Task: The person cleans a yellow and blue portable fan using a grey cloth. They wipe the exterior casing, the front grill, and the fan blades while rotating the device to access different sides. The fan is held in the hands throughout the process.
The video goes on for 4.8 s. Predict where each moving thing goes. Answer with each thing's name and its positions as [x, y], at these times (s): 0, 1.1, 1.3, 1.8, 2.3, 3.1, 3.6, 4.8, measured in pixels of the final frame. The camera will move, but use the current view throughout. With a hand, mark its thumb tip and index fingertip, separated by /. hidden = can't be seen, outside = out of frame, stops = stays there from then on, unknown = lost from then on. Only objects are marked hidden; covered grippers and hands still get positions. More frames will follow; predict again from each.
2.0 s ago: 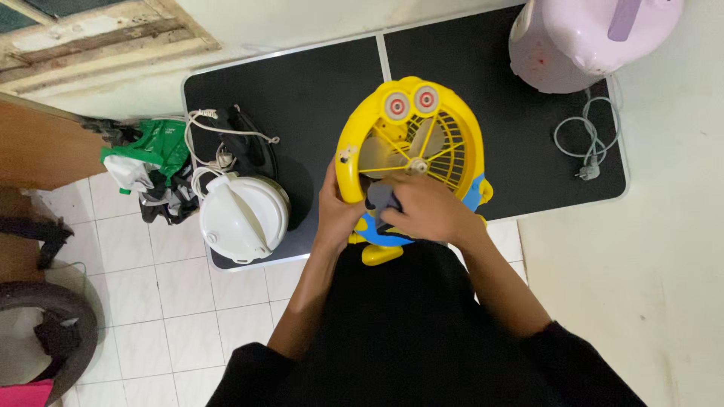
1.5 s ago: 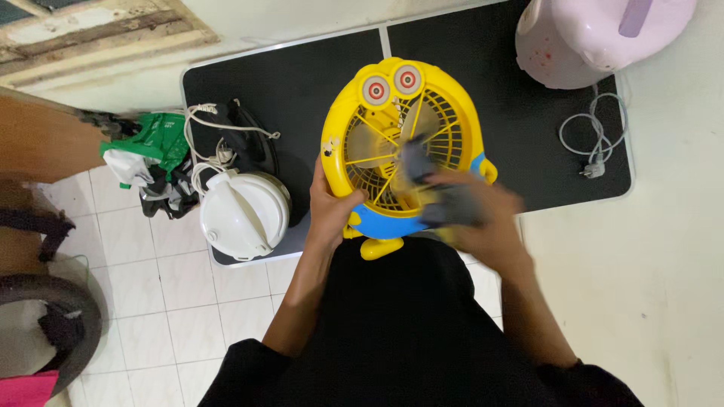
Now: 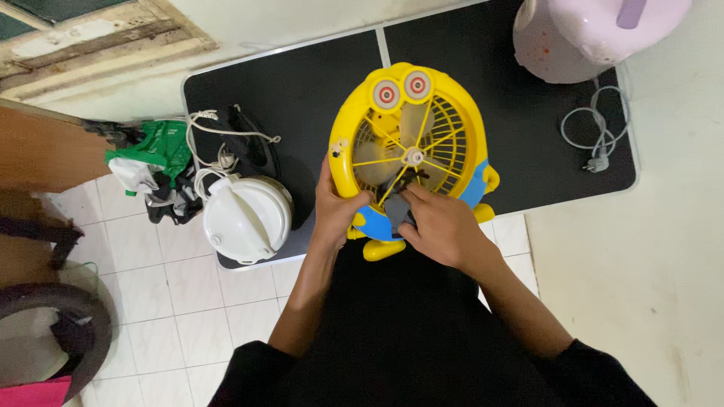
grey and yellow cloth: [397, 206] [402, 205] [402, 207] [407, 212] [385, 194] [433, 186] [421, 191] [418, 196]
right hand: [402, 225]/[404, 193] [403, 228]/[409, 194] [403, 229]/[405, 186] [412, 237]/[403, 204] [386, 209]/[388, 178] [438, 206]/[442, 173] [424, 204]/[428, 191] [416, 228]/[408, 182]

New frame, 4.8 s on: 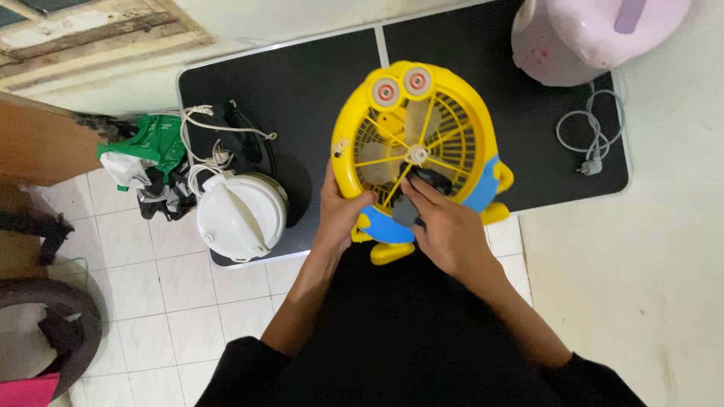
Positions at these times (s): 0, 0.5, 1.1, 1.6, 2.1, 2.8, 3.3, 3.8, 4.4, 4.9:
yellow and blue portable fan: [415, 155] [418, 150] [388, 136] [394, 140] [413, 137] [371, 114] [373, 128] [381, 118] [385, 146] [378, 163]
grey and yellow cloth: [416, 197] [396, 204] [525, 156] [414, 192] [410, 199] [434, 138] [414, 164] [425, 166] [421, 181] [413, 190]
left hand: [374, 198]/[355, 150] [377, 194]/[351, 141] [352, 184]/[322, 138] [356, 189]/[323, 133] [364, 184]/[348, 127] [333, 159]/[294, 104] [329, 153]/[320, 82] [258, 148]/[293, 104] [329, 171]/[333, 150] [330, 182]/[333, 168]
right hand: [414, 228]/[406, 182] [401, 213]/[406, 209] [514, 177]/[513, 145] [408, 202]/[399, 186] [404, 198]/[406, 177] [437, 168]/[434, 133] [424, 186]/[405, 165] [419, 197]/[415, 171] [428, 204]/[412, 180] [418, 211]/[403, 190]

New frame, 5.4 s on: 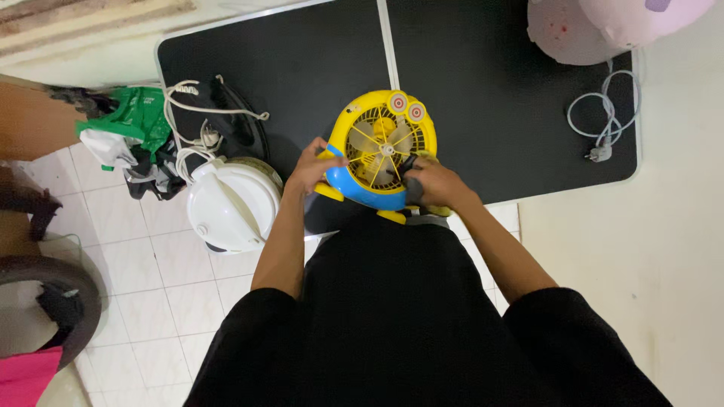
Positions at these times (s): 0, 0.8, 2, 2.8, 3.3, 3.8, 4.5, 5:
yellow and blue portable fan: [381, 149] [399, 108] [400, 95] [391, 106] [394, 106] [400, 98] [418, 103] [374, 96]
grey and yellow cloth: [415, 181] [482, 134] [402, 183] [397, 184] [402, 198] [384, 200] [390, 195] [445, 204]
left hand: [345, 162]/[331, 153] [288, 140]/[303, 113] [360, 180]/[336, 148] [346, 176]/[329, 155] [348, 172]/[331, 154] [356, 172]/[344, 155] [364, 172]/[347, 160] [328, 171]/[312, 155]
right hand: [414, 200]/[404, 178] [453, 129]/[452, 107] [400, 209]/[396, 172] [394, 212]/[398, 168] [401, 224]/[399, 177] [371, 212]/[364, 164] [384, 208]/[370, 165] [442, 234]/[431, 181]

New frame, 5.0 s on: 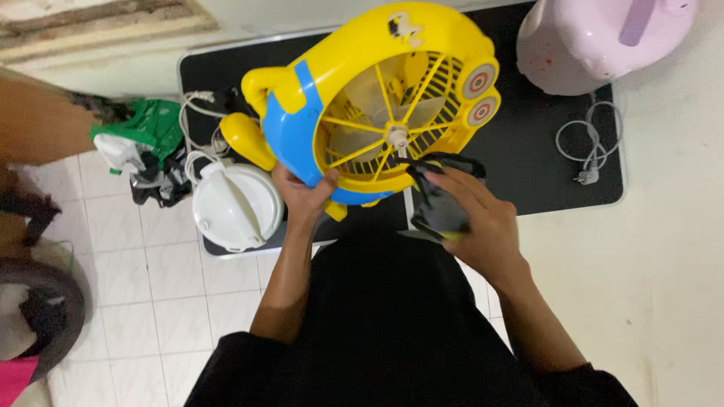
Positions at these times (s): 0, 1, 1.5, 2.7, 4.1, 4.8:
yellow and blue portable fan: [377, 104] [404, 110] [392, 117] [406, 125] [441, 110] [411, 92]
grey and yellow cloth: [441, 198] [401, 195] [471, 159] [471, 182] [368, 204] [384, 211]
left hand: [332, 172]/[318, 157] [349, 172]/[329, 142] [345, 164]/[331, 137] [360, 194]/[355, 156] [370, 181]/[346, 148] [345, 170]/[323, 137]
right hand: [439, 228]/[429, 174] [403, 213]/[391, 164] [454, 168]/[496, 119] [469, 169]/[472, 154] [393, 228]/[397, 199] [417, 241]/[398, 183]

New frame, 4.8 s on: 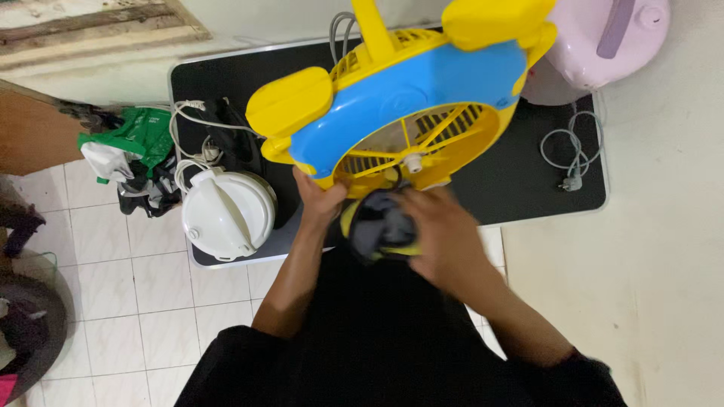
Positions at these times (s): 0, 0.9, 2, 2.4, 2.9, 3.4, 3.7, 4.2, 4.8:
yellow and blue portable fan: [407, 110] [428, 144] [440, 138] [449, 148] [449, 146] [462, 147] [473, 150] [454, 139] [408, 94]
grey and yellow cloth: [380, 224] [390, 218] [396, 218] [405, 223] [406, 220] [409, 223] [408, 220] [408, 214] [395, 177]
left hand: [342, 183]/[321, 151] [376, 202]/[361, 146] [400, 192]/[393, 150] [410, 197]/[409, 156] [414, 194]/[413, 151] [431, 197]/[437, 155] [447, 199]/[450, 158] [421, 188]/[421, 144] [363, 145]/[350, 113]
right hand: [412, 254]/[394, 197] [383, 234]/[391, 189] [410, 220]/[401, 205] [411, 216]/[398, 198] [412, 218]/[397, 198] [408, 213]/[399, 188] [407, 209]/[401, 183] [415, 208]/[403, 192] [415, 182]/[404, 162]

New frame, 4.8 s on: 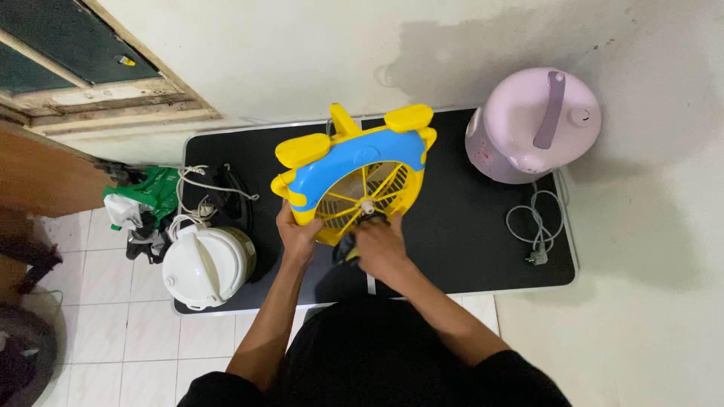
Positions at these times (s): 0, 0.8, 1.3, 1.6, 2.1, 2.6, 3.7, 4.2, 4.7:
yellow and blue portable fan: [360, 179] [348, 173] [336, 175] [335, 170] [364, 187] [367, 205] [341, 215] [317, 180] [289, 166]
grey and yellow cloth: [348, 248] [337, 239] [363, 234] [353, 232] [349, 200] [345, 211] [395, 256] [346, 232] [313, 210]
left hand: [319, 218]/[310, 192] [305, 212]/[297, 181] [294, 215]/[286, 184] [296, 215]/[286, 187] [322, 228]/[317, 199] [322, 240]/[319, 210] [308, 242]/[296, 220] [308, 266]/[280, 245] [287, 283]/[281, 263]
right hand: [367, 253]/[358, 234] [349, 251]/[355, 232] [361, 244]/[357, 215] [350, 252]/[348, 210] [340, 217]/[356, 170] [339, 217]/[334, 187] [382, 239]/[384, 234] [345, 205]/[348, 202] [310, 186]/[317, 189]

